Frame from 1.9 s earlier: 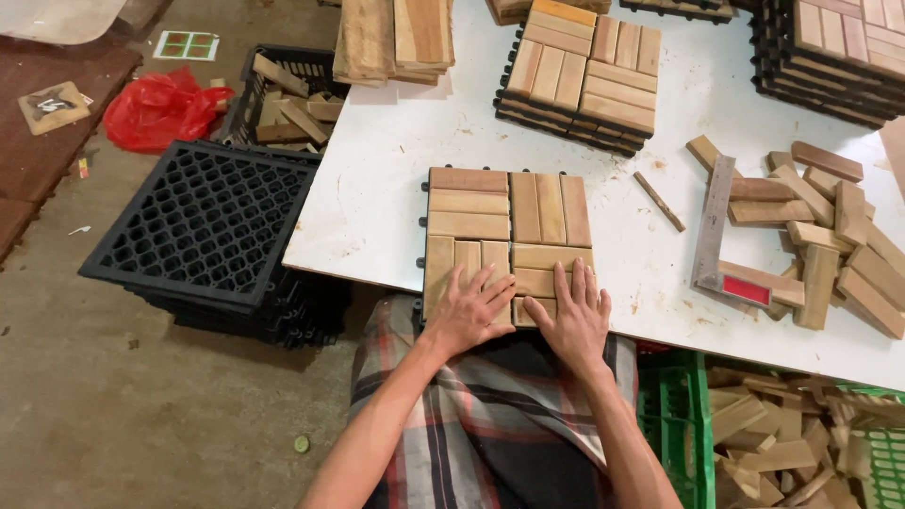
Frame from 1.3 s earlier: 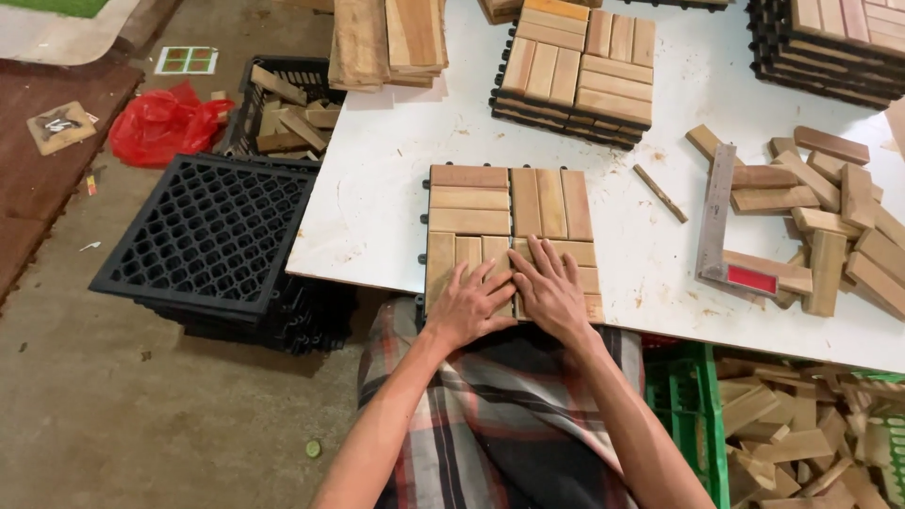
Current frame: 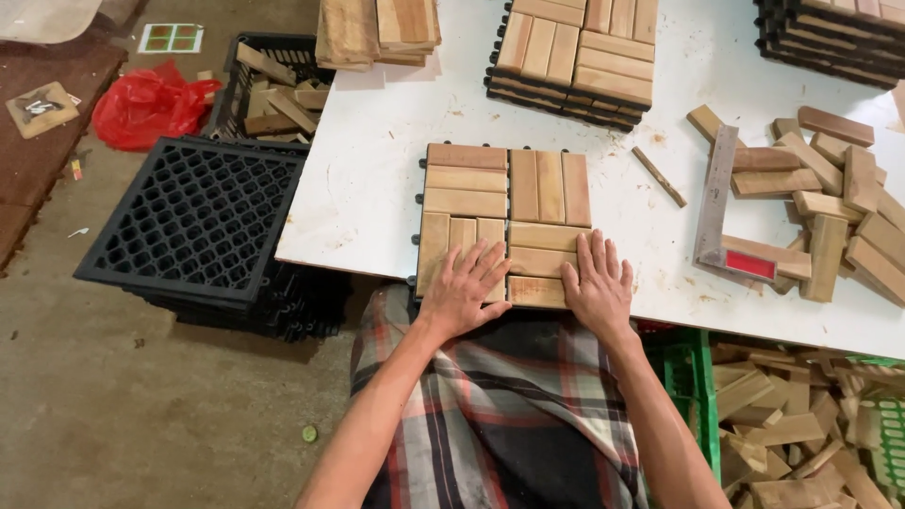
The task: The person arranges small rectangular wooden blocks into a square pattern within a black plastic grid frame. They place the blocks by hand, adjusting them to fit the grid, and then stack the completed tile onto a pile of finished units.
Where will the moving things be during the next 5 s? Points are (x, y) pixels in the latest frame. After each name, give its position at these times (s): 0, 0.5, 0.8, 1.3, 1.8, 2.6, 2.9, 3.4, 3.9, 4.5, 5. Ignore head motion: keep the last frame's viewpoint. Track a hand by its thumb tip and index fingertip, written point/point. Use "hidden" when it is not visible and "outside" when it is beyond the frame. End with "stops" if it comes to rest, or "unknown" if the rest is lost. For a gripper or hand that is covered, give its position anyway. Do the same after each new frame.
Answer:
left hand: (512, 307)/(511, 263) (514, 309)/(514, 265) (516, 310)/(514, 265) (519, 307)/(509, 258) (466, 284)/(447, 243) (471, 262)/(452, 225) stops
right hand: (562, 266)/(579, 237) (499, 224)/(505, 197) (502, 209)/(510, 185) (535, 241)/(560, 214) (545, 256)/(572, 226) stops

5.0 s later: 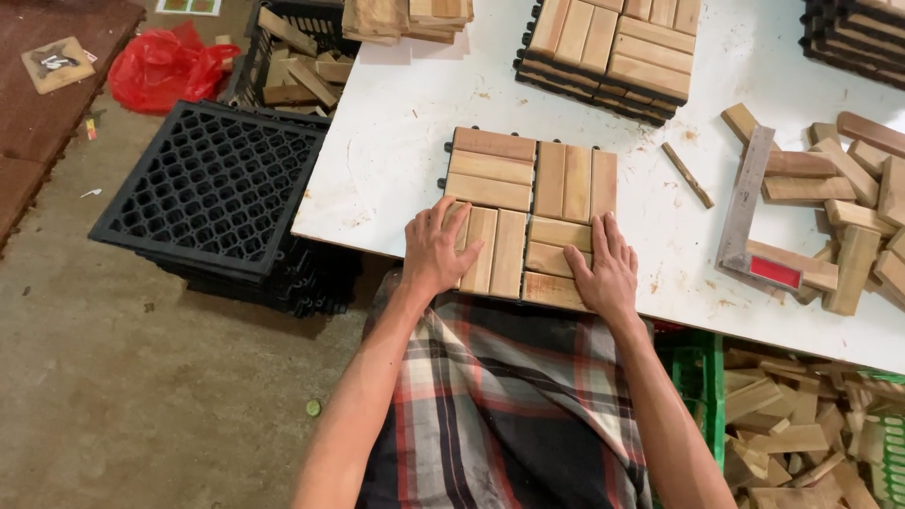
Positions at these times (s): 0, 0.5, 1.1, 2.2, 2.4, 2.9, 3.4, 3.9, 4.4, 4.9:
left hand: (480, 242)/(468, 206) (480, 244)/(467, 209) (478, 248)/(466, 212) (477, 252)/(465, 217) (477, 255)/(466, 217) (474, 256)/(463, 221) (522, 266)/(507, 226) (518, 273)/(502, 228) (498, 262)/(494, 226) (490, 267)/(478, 230)
right hand: (564, 249)/(593, 218) (564, 253)/(593, 221) (564, 258)/(593, 226) (563, 264)/(591, 233) (563, 262)/(590, 234) (538, 267)/(562, 234) (543, 264)/(566, 235) (549, 261)/(566, 236) stops

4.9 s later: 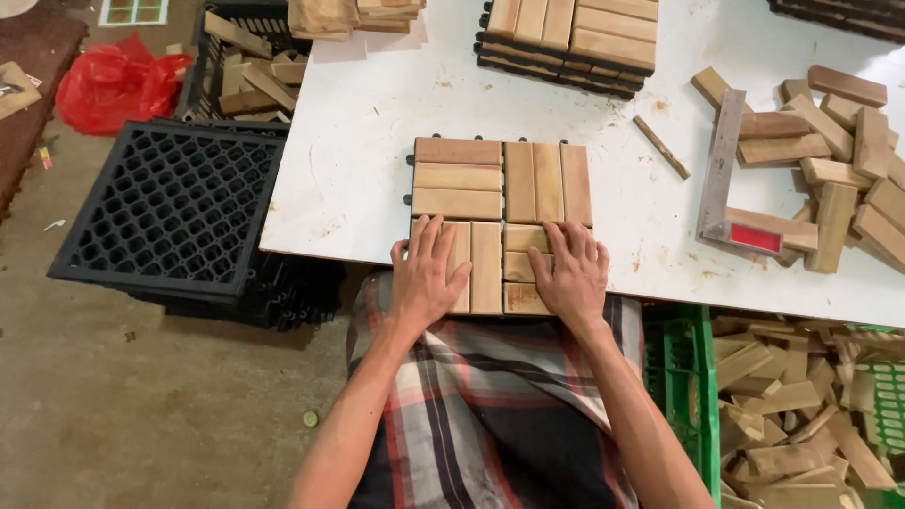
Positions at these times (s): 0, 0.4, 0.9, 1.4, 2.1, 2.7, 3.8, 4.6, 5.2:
left hand: (469, 265)/(453, 228) (471, 267)/(453, 228) (473, 266)/(453, 228) (473, 266)/(453, 229) (473, 267)/(453, 230) (472, 267)/(454, 230) (472, 267)/(452, 230) (469, 268)/(451, 231) (439, 287)/(420, 243)
right hand: (531, 252)/(546, 224) (531, 253)/(546, 224) (531, 251)/(546, 225) (531, 252)/(545, 224) (531, 252)/(545, 223) (532, 253)/(546, 224) (532, 252)/(545, 224) (512, 273)/(532, 234) (541, 280)/(564, 239)

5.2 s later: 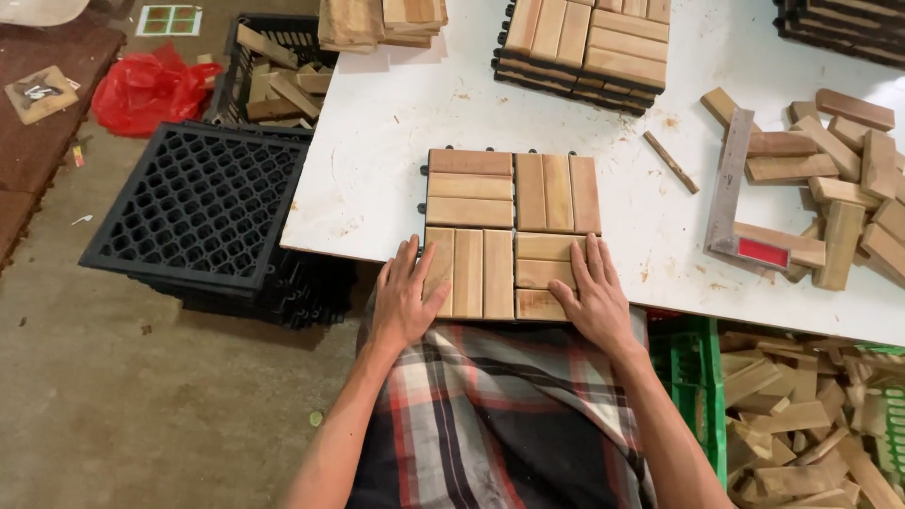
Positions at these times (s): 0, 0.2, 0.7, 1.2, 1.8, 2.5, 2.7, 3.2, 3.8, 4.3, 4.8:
assembled wooden deck tile: (513, 232) (513, 236) (513, 237) (512, 240) (516, 240) (579, 99) (598, 19) outside outside outside outside
left hand: (451, 287)/(433, 245) (449, 301)/(422, 258) (459, 328)/(418, 288) (457, 330)/(418, 293) (418, 278)/(409, 300) (467, 119)/(462, 146) (501, 23)/(495, 35) (540, 7)/(508, 12) (554, 32)/(508, 8) (539, 27)/(507, 14) (534, 30)/(501, 12)
right hand: (550, 285)/(573, 246) (560, 294)/(585, 255) (565, 342)/(606, 286) (584, 329)/(614, 297) (607, 279)/(587, 291) (672, 161)/(654, 189) (688, 86)/(665, 102) (671, 24)/(665, 41) (660, 79)/(679, 67) (662, 74)/(675, 59) (649, 72)/(669, 59)

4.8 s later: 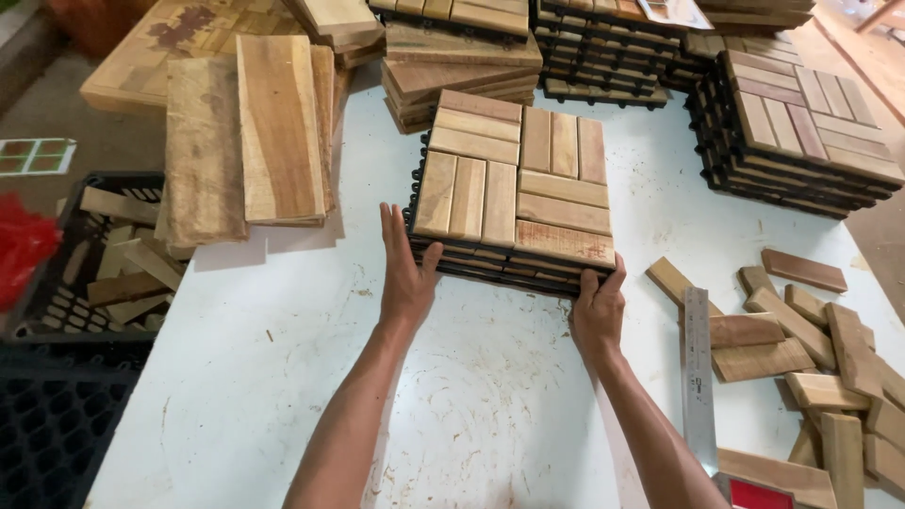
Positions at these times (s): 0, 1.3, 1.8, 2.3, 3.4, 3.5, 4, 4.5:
black plastic grid frame: (42, 445) (42, 445) (42, 445) (54, 423) (251, 502) outside (423, 469) (486, 429)
left hand: (437, 240)/(397, 207) outside/(392, 485) outside outside outside outside outside outside/(374, 495)
right hand: (584, 272)/(605, 250) outside/(611, 494) unknown

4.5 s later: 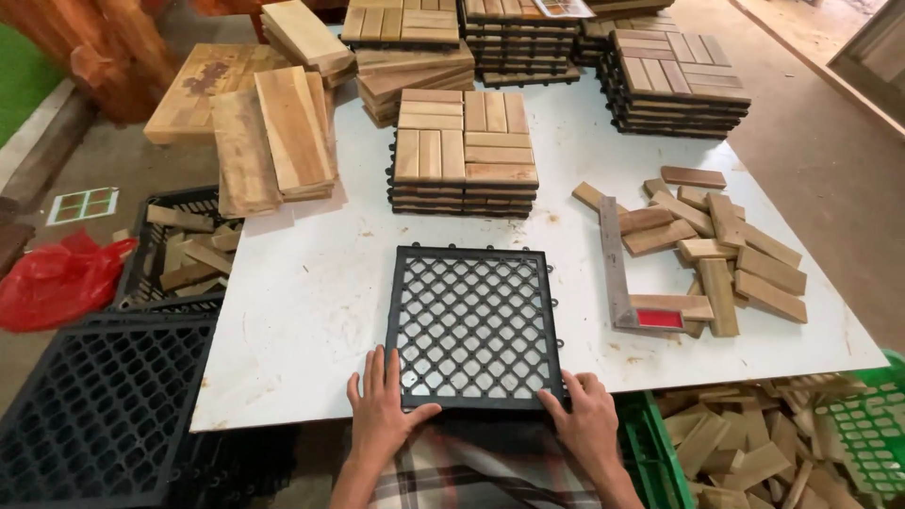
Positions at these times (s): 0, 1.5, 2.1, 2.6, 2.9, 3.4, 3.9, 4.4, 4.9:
black plastic grid frame: (472, 325) (438, 317) (436, 292) (436, 292) (436, 292) (436, 292) (436, 292) (436, 292) (458, 322)
reddish-brown wooden block: (693, 177) (693, 177) (693, 177) (693, 177) (693, 177) (693, 177) (718, 201) (774, 297) (782, 305)
bunch of loose wooden blocks: (703, 247) (703, 247) (703, 247) (684, 251) (672, 248) (660, 239) (665, 254) (663, 265) (663, 265)
left hand: (440, 405)/(392, 351) (441, 374)/(416, 352) (638, 254)/(605, 223) (644, 255)/(609, 220) (644, 248)/(613, 217) (641, 255)/(612, 215) (639, 254)/(611, 218) (632, 253)/(607, 227) (515, 393)/(510, 347)
right hand: (543, 394)/(562, 375) (683, 316)/(705, 302) (850, 264)/(830, 265) (740, 231)/(738, 222) (745, 231)/(713, 253) (702, 189)/(718, 159) (728, 216)/(720, 233) (762, 309)/(744, 306) (764, 309)/(755, 313)

